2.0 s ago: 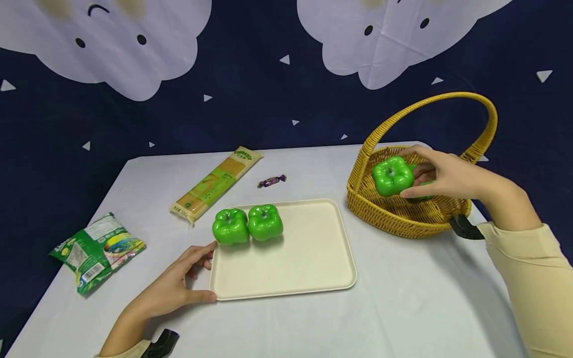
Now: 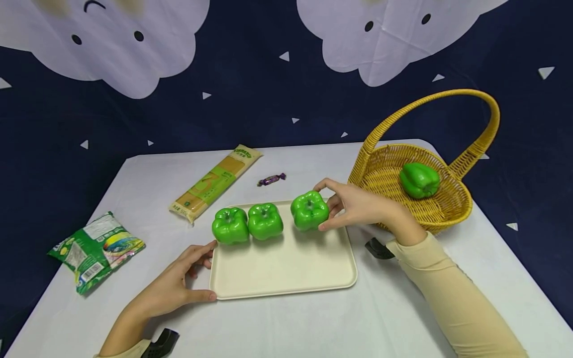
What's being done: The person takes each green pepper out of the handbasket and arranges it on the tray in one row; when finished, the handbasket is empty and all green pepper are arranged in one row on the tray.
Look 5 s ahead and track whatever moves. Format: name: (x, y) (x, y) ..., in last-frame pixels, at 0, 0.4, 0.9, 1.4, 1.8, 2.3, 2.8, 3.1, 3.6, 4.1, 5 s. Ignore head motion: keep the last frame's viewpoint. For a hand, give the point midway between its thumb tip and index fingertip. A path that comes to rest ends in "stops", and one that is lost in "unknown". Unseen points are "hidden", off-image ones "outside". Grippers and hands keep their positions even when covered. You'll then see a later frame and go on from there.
green bell pepper: (310, 211) (305, 214) (301, 214) stops
right hand: (317, 211) (312, 214) (307, 215) (304, 215) (303, 215) (305, 214) (326, 204) (354, 202) (393, 186) (409, 175) (419, 176)

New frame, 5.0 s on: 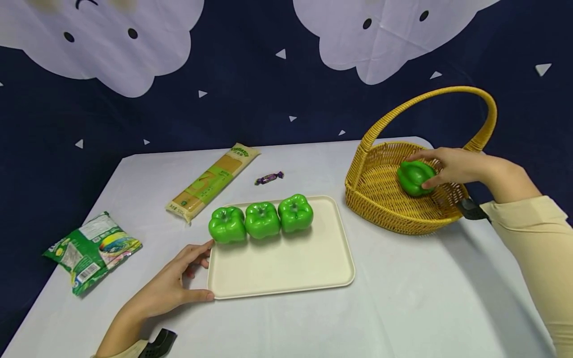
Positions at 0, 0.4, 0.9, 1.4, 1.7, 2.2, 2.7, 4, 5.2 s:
green bell pepper: (416, 178) (417, 179) (416, 180) (415, 182) (414, 185) (404, 193) (404, 193) (395, 192) (390, 185)
right hand: (417, 174) (418, 177) (418, 177) (417, 180) (415, 182) (416, 187) (414, 184) (398, 193) (396, 187)

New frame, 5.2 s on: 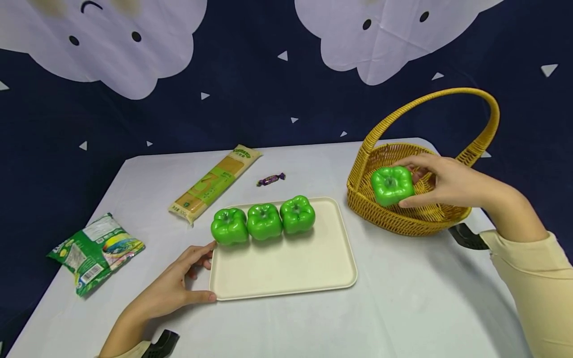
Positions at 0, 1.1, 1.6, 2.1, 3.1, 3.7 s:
green bell pepper: (392, 186) (352, 199) (341, 205) (336, 209) (328, 210) (327, 209)
right hand: (398, 188) (356, 204) (346, 209) (341, 212) (334, 211) (332, 206)

